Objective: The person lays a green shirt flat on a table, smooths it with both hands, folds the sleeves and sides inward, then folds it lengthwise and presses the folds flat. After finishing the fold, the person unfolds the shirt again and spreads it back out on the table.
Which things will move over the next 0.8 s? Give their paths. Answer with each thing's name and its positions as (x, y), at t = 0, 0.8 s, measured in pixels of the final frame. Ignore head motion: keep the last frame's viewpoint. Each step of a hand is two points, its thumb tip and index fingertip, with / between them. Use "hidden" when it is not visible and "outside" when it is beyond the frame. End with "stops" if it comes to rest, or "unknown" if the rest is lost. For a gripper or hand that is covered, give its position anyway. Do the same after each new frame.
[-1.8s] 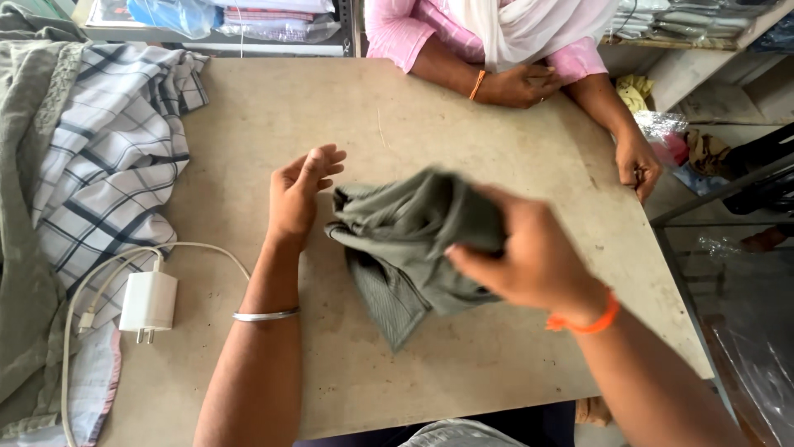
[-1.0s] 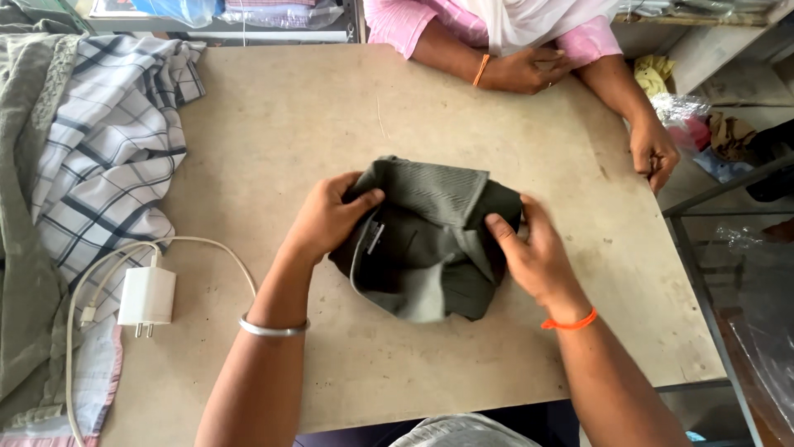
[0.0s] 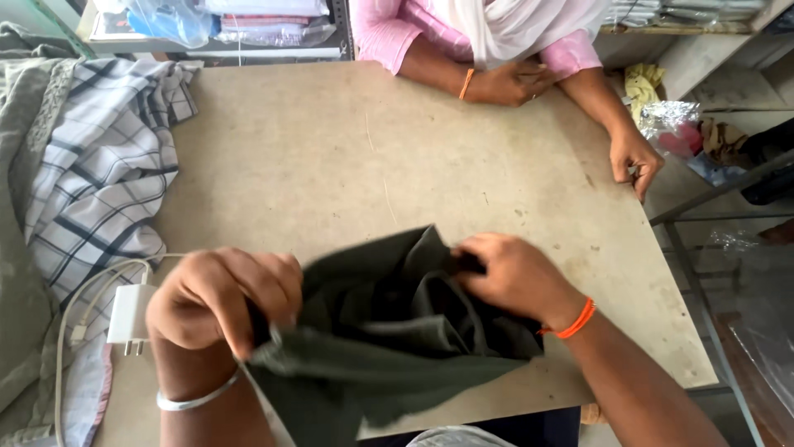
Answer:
dark green shirt: (391, 325) (437, 254)
left hand: (237, 335)/(237, 355) (342, 206)/(341, 191)
right hand: (464, 279)/(460, 252) (513, 277)/(540, 220)

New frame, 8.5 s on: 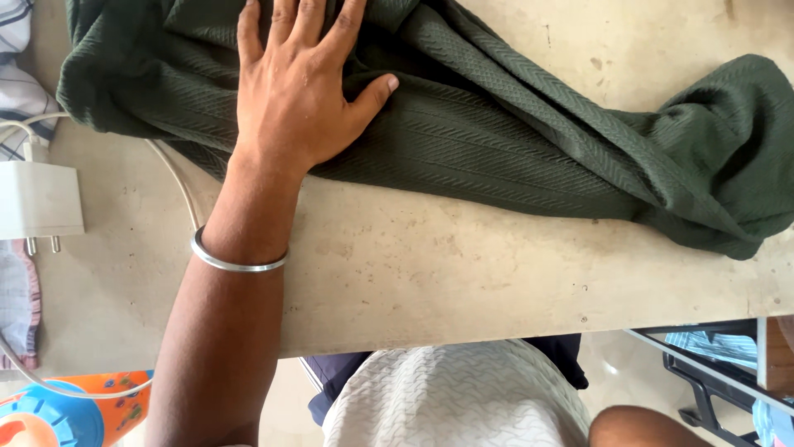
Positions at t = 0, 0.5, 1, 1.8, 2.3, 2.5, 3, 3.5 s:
dark green shirt: (428, 118) (441, 120) (423, 106) (428, 199) (460, 98) (447, 107) (468, 191) (467, 190)
left hand: (389, 81)/outside (390, 80)/outside (379, 78)/outside outside (363, 163)/(329, 30) (326, 172)/(317, 152) (301, 438)/(309, 419) (285, 318)/(261, 266)

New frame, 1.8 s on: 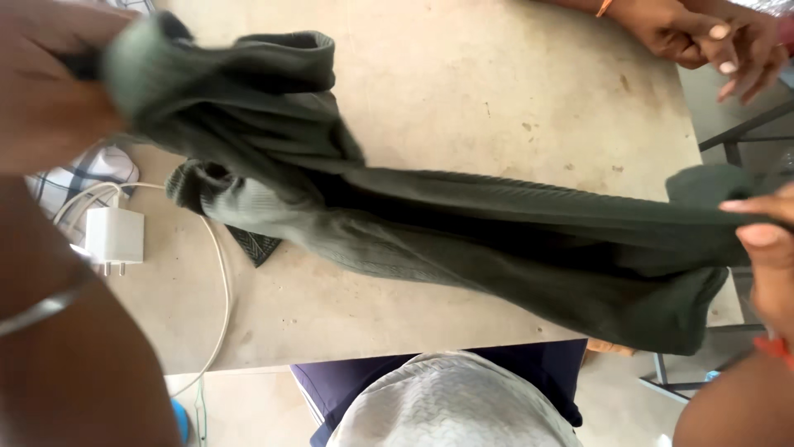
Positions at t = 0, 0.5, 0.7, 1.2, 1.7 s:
dark green shirt: (403, 217) (431, 151) (425, 158) (468, 236) (442, 218)
left hand: (187, 94)/(195, 77) (362, 196)/(341, 109) (336, 203)/(331, 189) (300, 409)/(308, 392) (298, 317)/(283, 272)
right hand: (755, 230)/(744, 228) (642, 174)/(673, 142) (642, 184)/(669, 164) (733, 147)/(735, 148) (572, 220)/(586, 155)

